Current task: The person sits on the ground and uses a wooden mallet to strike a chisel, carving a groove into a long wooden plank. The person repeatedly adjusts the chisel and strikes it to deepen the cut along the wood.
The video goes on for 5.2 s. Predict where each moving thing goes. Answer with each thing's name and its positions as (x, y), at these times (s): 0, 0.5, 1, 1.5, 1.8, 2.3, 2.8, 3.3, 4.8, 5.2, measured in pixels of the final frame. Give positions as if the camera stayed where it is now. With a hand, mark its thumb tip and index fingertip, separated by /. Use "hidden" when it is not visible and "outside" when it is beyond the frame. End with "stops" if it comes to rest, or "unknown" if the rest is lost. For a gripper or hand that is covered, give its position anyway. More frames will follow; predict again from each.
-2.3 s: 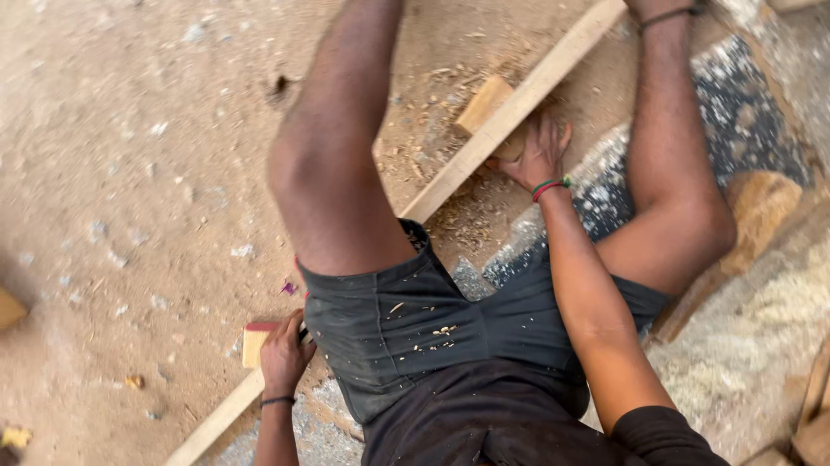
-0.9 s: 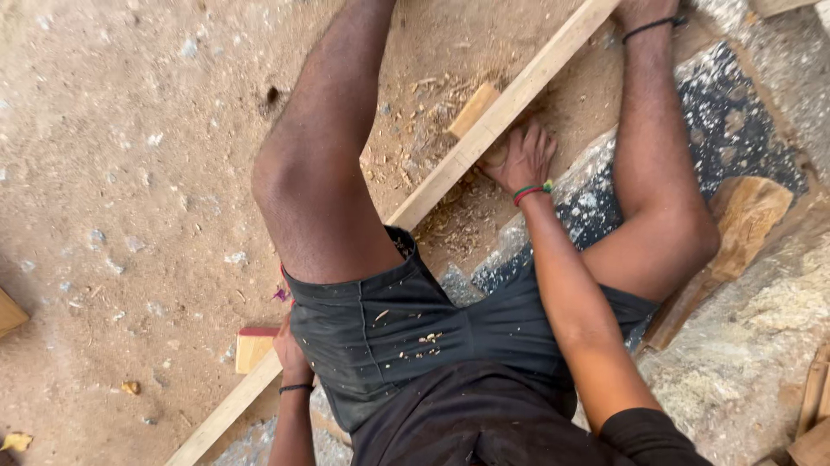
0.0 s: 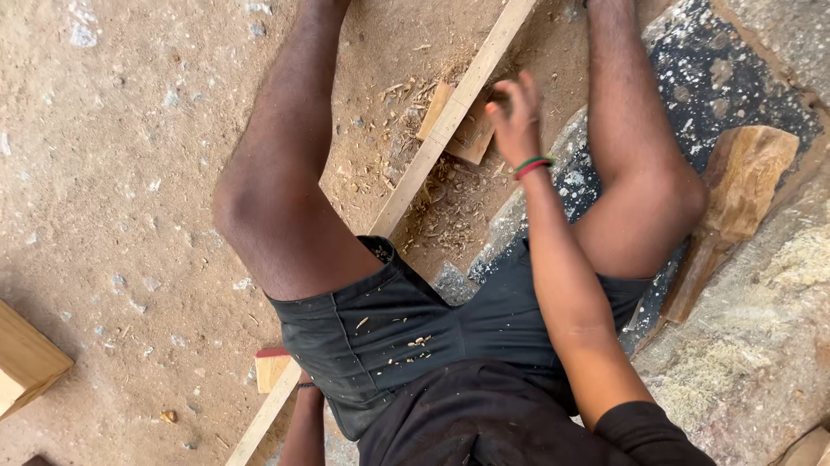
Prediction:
wooden mallet: (733, 207) (733, 207) (733, 207) (733, 207) (733, 207) (733, 207) (733, 207) (733, 207) (701, 245) (704, 239)
chisel with dark handle: hidden (661, 238) (661, 238) (661, 238) (687, 238) (720, 234) (438, 126) (470, 157) (463, 146) (487, 134)
left hand: (322, 328)/(319, 312) (319, 324)/(314, 306) (337, 28)/(308, 22) outside (335, 59)/(305, 43) (442, 164)/(419, 114) (479, 149)/(462, 142) (482, 186)/(479, 170) (491, 182)/(467, 159) (506, 177)/(493, 155)
right hand: (491, 104)/(497, 87) (560, 174)/(576, 178) (562, 171)/(580, 200) (646, 213)/(648, 236) (676, 269)/(693, 272) (684, 274)/(695, 282) (577, 213)/(583, 201) (744, 254)/(761, 262) (632, 297)/(641, 294) (635, 294)/(642, 292)

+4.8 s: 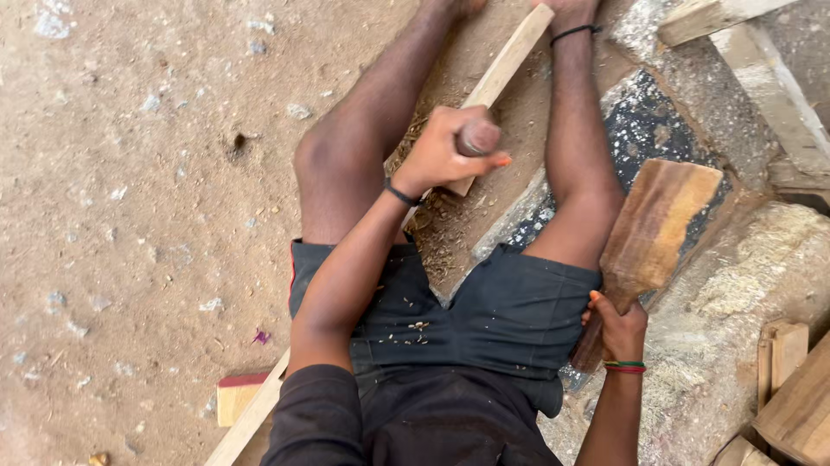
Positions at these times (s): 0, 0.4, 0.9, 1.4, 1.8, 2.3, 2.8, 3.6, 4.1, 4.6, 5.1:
wooden mallet: (648, 246) (651, 241) (661, 237) (658, 227) (770, 285) hidden hidden (628, 187) (697, 214) (765, 285) (741, 241)
chisel with dark handle: (476, 138) (496, 131) (507, 138) (530, 145) (519, 132) (495, 106) (527, 123) (498, 119) (489, 105) (521, 111) (530, 118)
left hand: (507, 162)/(486, 144) (519, 160)/(506, 143) (515, 170)/(516, 151) (537, 172)/(536, 150) (535, 159)/(522, 138) (518, 134)/(510, 122) (537, 151)/(531, 127) (520, 142)/(521, 128) (511, 136)/(512, 121) (537, 138)/(529, 116) (535, 145)/(534, 122)
right hand: (595, 293)/(601, 292) (598, 290)/(603, 289) (603, 286)/(609, 287) (601, 281)/(616, 286) (691, 266)/(724, 255) unknown

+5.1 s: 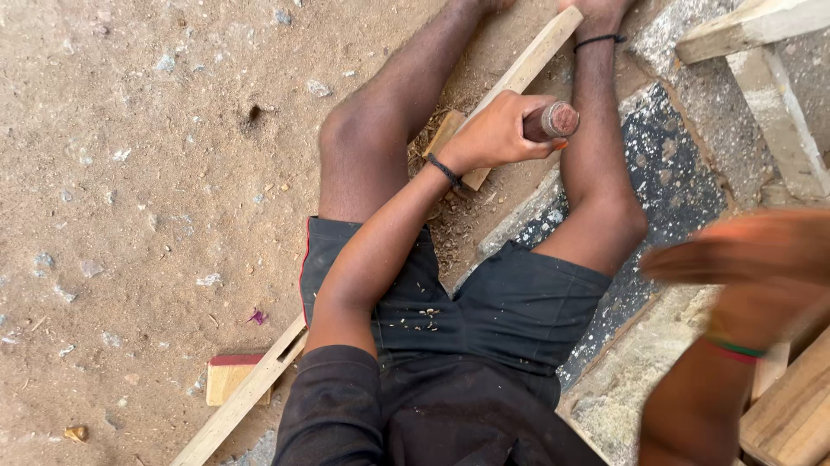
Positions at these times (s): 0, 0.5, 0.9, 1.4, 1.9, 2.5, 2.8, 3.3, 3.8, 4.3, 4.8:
wooden mallet: (752, 252) (672, 206) (649, 238) (645, 227) (640, 227) outside (635, 158) (589, 213) (629, 222) stops
chisel with dark handle: (550, 122) (485, 118) (506, 146) (525, 148) (488, 97) (525, 137) (541, 141) (496, 90) (523, 131) (528, 129) (533, 138)
left hand: (559, 147)/(558, 125) (514, 136)/(497, 131) (518, 164)/(511, 147) (535, 171)/(532, 151) (511, 125)/(504, 116) (534, 162)/(531, 137) (529, 160)/(525, 145) (525, 103)/(513, 94) (536, 151)/(530, 132) (543, 149)/(533, 133) (544, 162)/(540, 138)
right hand: (647, 219)/(690, 200) (587, 274)/(597, 272) (587, 282)/(584, 281) (586, 273)/(584, 274) (584, 272)/(582, 273) (680, 271)/(710, 261) (623, 248)/(659, 228) (552, 279)/(567, 274) (573, 274)/(575, 272) stops

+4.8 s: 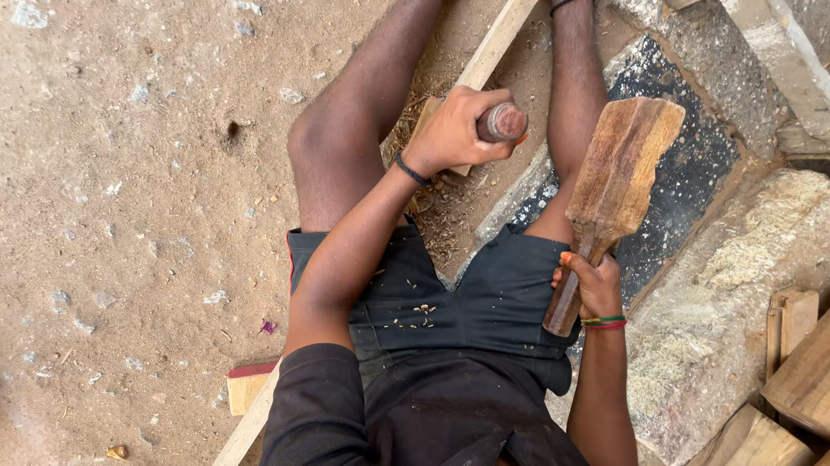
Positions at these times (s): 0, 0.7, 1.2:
chisel with dark handle: (501, 123) (477, 94) (506, 103)
left hand: (515, 146)/(508, 122) (498, 109)/(496, 92) (520, 125)/(520, 105)

